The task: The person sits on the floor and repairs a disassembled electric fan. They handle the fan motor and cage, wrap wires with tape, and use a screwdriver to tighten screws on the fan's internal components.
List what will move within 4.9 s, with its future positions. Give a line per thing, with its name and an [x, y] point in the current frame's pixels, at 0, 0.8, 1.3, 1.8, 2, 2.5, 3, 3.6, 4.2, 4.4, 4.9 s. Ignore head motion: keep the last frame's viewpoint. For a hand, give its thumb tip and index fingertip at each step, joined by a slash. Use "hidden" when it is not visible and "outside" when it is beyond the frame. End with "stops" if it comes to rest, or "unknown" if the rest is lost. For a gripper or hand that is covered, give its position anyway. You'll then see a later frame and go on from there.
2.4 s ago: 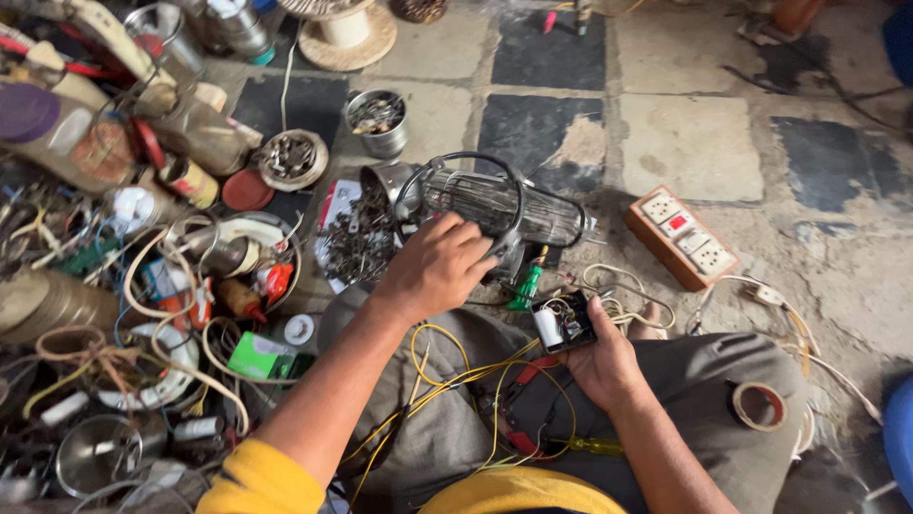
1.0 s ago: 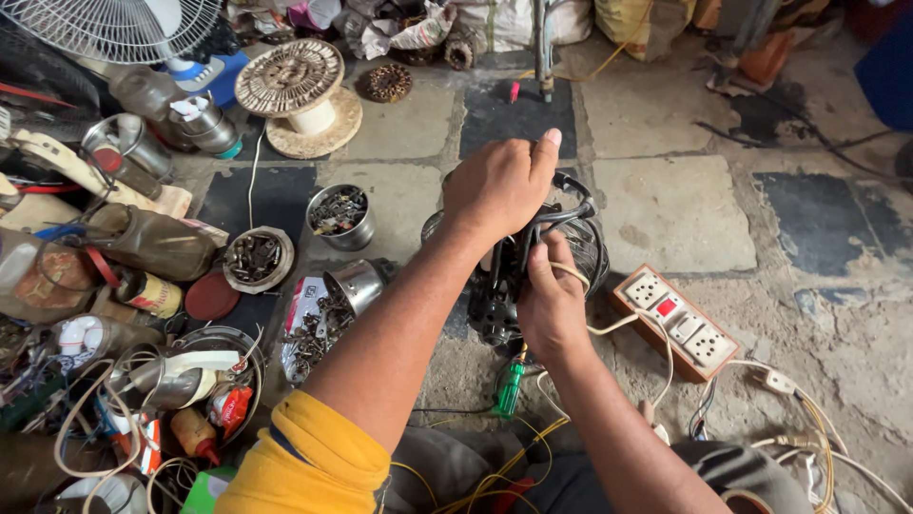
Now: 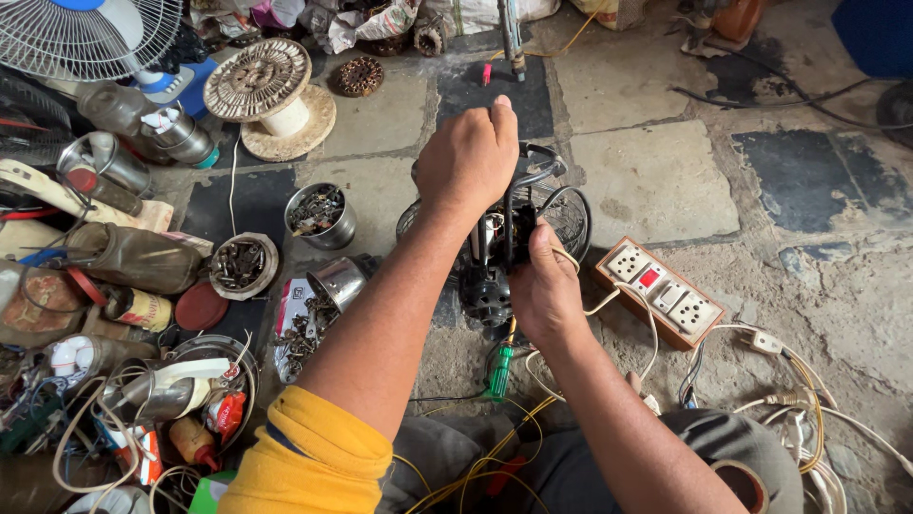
wire fan cage with motor: [494, 246] [492, 241] [492, 239] [491, 227] [485, 234] [482, 236] [466, 238] [453, 231] [434, 236] [432, 228] [440, 230]
black ring-shaped fan stand: [506, 178] [512, 174] [512, 174] [484, 170] [482, 169] [474, 174] [453, 175] [468, 157] [447, 158] [448, 158] [462, 158]
black switch box with white capacitor: [505, 233] [498, 236] [499, 235] [485, 228] [490, 226] [478, 228] [460, 225] [471, 212] [448, 214] stops
cream power cord with white plug: [616, 293] [609, 290] [608, 290] [611, 288] [611, 289] [603, 292] [597, 290] [583, 283] [558, 287] stops
left hand: [503, 97]/[498, 137] [497, 96]/[496, 139] [496, 93]/[495, 137] [428, 213]/[417, 187] [473, 217]/[481, 196] [480, 219]/[469, 201] [462, 221]/[456, 204] [471, 204]/[463, 189] [464, 214]/[452, 183] [468, 220]/[445, 183] [459, 219]/[446, 181]
right hand: [543, 226]/[516, 210] [531, 230]/[512, 209] [533, 230]/[513, 208] [513, 237]/[511, 207] [524, 231]/[511, 203] [512, 232]/[496, 216] [493, 228]/[485, 204] [504, 268]/[503, 234] [487, 239]/[479, 174] [494, 242]/[491, 176] [489, 227]/[501, 179]

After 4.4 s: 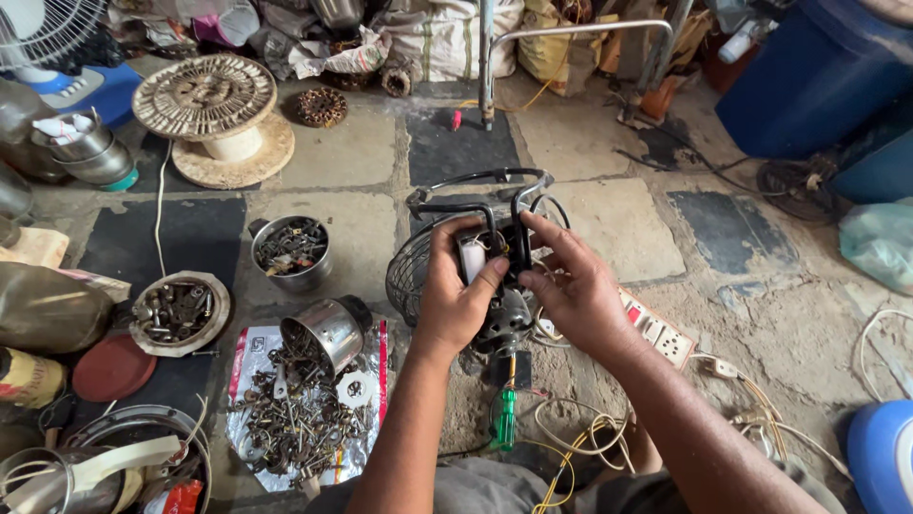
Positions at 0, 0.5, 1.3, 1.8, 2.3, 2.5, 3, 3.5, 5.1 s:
black ring-shaped fan stand: [482, 197] [492, 198] [478, 198] [454, 201] [463, 201] [472, 196] [479, 198] [503, 190] [494, 199]
black switch box with white capacitor: [485, 253] [479, 254] [473, 248] [445, 259] [454, 253] [463, 254] [475, 251] [498, 242] [481, 251]
left hand: [502, 259]/[477, 221] [495, 258]/[478, 219] [489, 257]/[468, 220] [457, 262]/[436, 227] [466, 262]/[450, 230] [476, 256]/[462, 227] [478, 263]/[471, 221] [498, 260]/[488, 217] [502, 248]/[484, 233]
right hand: [526, 282]/[527, 217] [516, 266]/[520, 220] [505, 260]/[512, 216] [483, 268]/[486, 221] [487, 265]/[493, 217] [495, 265]/[497, 220] [511, 262]/[515, 220] [531, 246]/[532, 207] [533, 251]/[541, 210]

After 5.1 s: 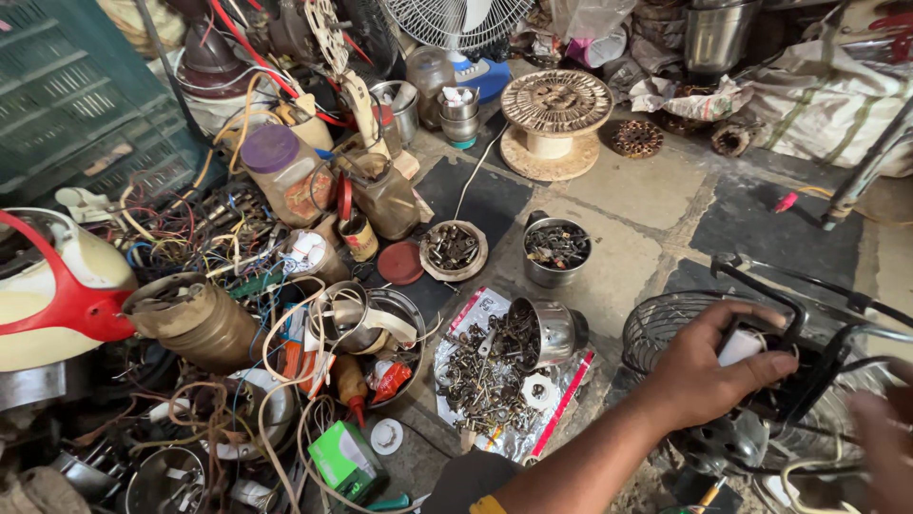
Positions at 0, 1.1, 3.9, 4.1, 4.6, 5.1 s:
wire fan cage with motor: [735, 378] [882, 359] [716, 321] [711, 312] [787, 417] [879, 491]
black ring-shaped fan stand: [813, 307] [808, 286] [833, 301] [861, 299] [839, 303] [771, 314]
black switch box with white capacitor: [756, 351] [742, 320] hidden [828, 369] [775, 362] [748, 368]
tan paper envelope with printed label: hidden hidden [495, 104] [537, 132] outside outside
left hand: [790, 363]/[771, 335] [743, 330]/[735, 299] [480, 121]/[471, 118] [509, 129]/[501, 126] [593, 353]/[583, 334] [707, 305]/[713, 285]
right hand: [823, 391]/[869, 352] [851, 382]/[903, 329] [854, 344]/[845, 346] [879, 352]/[867, 352] [813, 325]/[808, 325] [764, 340]/[761, 319]

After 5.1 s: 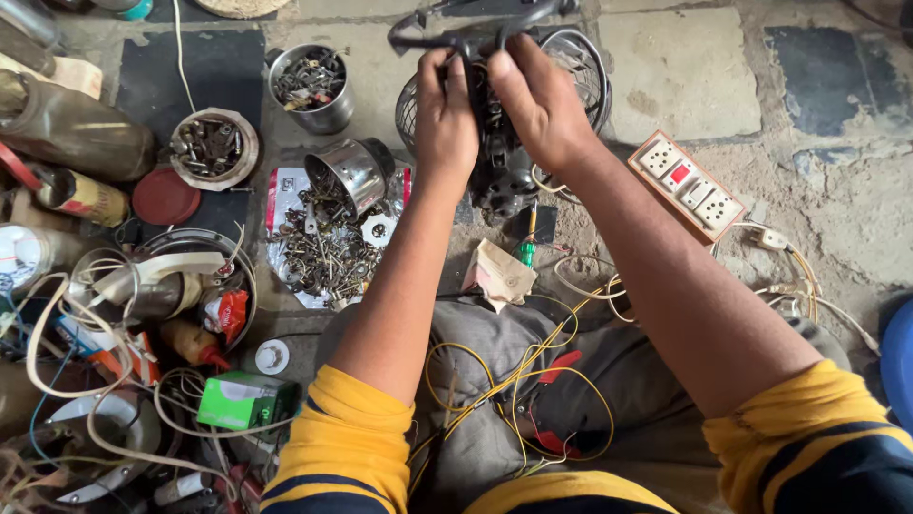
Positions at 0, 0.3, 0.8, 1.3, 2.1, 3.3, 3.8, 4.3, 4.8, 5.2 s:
wire fan cage with motor: [502, 107] [501, 119] [492, 124] [422, 220] stops
black ring-shaped fan stand: [482, 29] [465, 61] [471, 67] [375, 174] [347, 228] [308, 238] stops
black switch box with white capacitor: [482, 93] [478, 119] [515, 149] [562, 301] [568, 351] stops
tan paper envelope with printed label: [499, 274] [499, 274] [499, 274] [499, 274] [499, 274] [601, 264] [583, 251] [580, 218] [577, 225] [590, 237]
left hand: [453, 59]/[453, 37] [444, 103]/[451, 75] [439, 104]/[448, 97] [343, 230]/[363, 233] [329, 251]/[283, 244] [593, 267]/[585, 260] [572, 253]/[560, 254] [492, 232]/[482, 228] [464, 227]/[452, 207] [518, 222]/[501, 236]
right hand: [497, 63]/[496, 46] [486, 100]/[483, 76] [540, 116]/[536, 110] [561, 259]/[554, 247] [530, 263]/[532, 258] [616, 290]/[611, 227] [613, 256]/[606, 248] [637, 253]/[632, 228] [659, 247]/[647, 231] [654, 256]/[682, 214]

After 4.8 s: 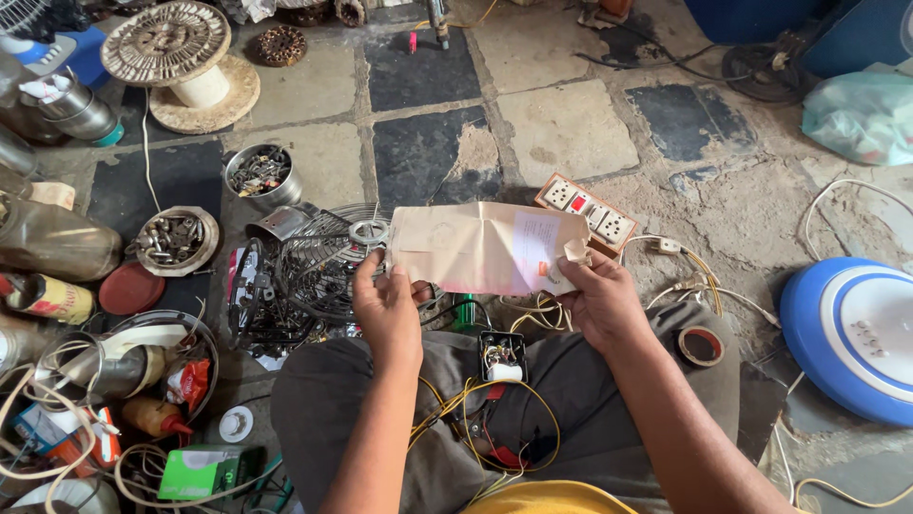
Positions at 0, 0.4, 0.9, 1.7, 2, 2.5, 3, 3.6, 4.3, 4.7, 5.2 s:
tan paper envelope with printed label: [488, 248] [495, 253] [514, 295] [504, 265] [521, 267] [508, 269] [523, 274] [486, 260] [600, 233] [860, 457] [868, 494]
small torn piece of tan paper: hidden hidden hidden hidden hidden hidden hidden hidden [849, 263] outside [650, 268]
left hand: [400, 268]/[388, 253] [437, 252]/[428, 267] [511, 238]/[476, 259] [513, 275]/[504, 245] [470, 261]/[473, 233] [490, 271]/[489, 240] [480, 263]/[449, 217] [458, 252]/[470, 237] [547, 204]/[561, 195] [819, 395]/[795, 329] [627, 271]/[629, 261]
right hand: [566, 261]/[555, 249] [562, 268]/[577, 231] [482, 309]/[505, 224] [523, 276]/[520, 262] [566, 236]/[561, 242] [530, 270]/[535, 242] [554, 244]/[556, 234] [562, 229]/[554, 225] outside outside [663, 263]/[669, 244]

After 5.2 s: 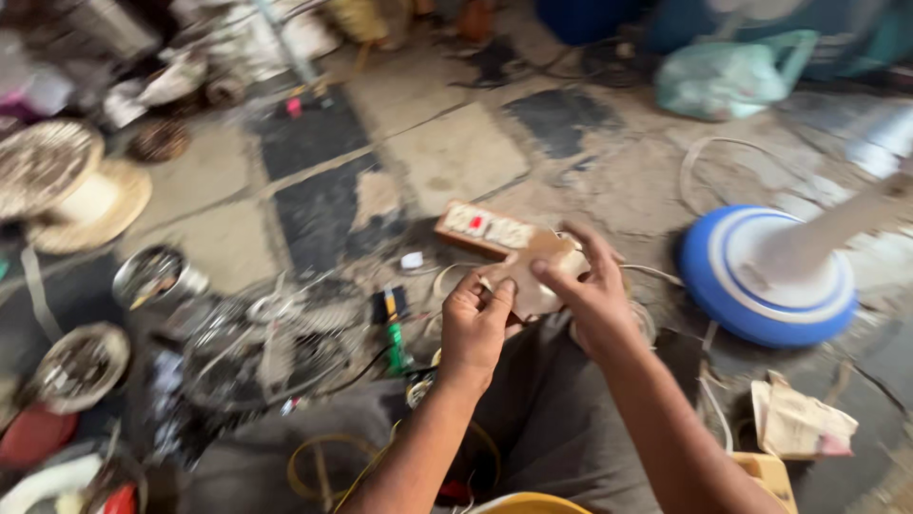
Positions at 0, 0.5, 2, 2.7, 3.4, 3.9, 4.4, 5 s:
black switch box with white capacitor: [422, 388] [422, 388] [422, 388] [422, 388] [422, 388] [429, 392] [429, 380] [430, 371]
small torn piece of tan paper: [535, 271] [418, 334] [432, 340] [431, 352] [438, 358] [440, 385] [434, 379] [438, 376]
left hand: [513, 281]/[516, 270] [410, 337]/[403, 327] [417, 344]/[416, 343] [425, 345]/[421, 343] [423, 360]/[412, 340] [444, 399]/[410, 359] [418, 372]/[407, 356] [431, 375]/[423, 350]
right hand: [543, 264]/[548, 245] [419, 317]/[417, 305] [432, 337]/[429, 317] [429, 336]/[427, 327] [443, 341]/[440, 333] [440, 378]/[443, 362] [427, 363]/[436, 342] [430, 356]/[427, 340]

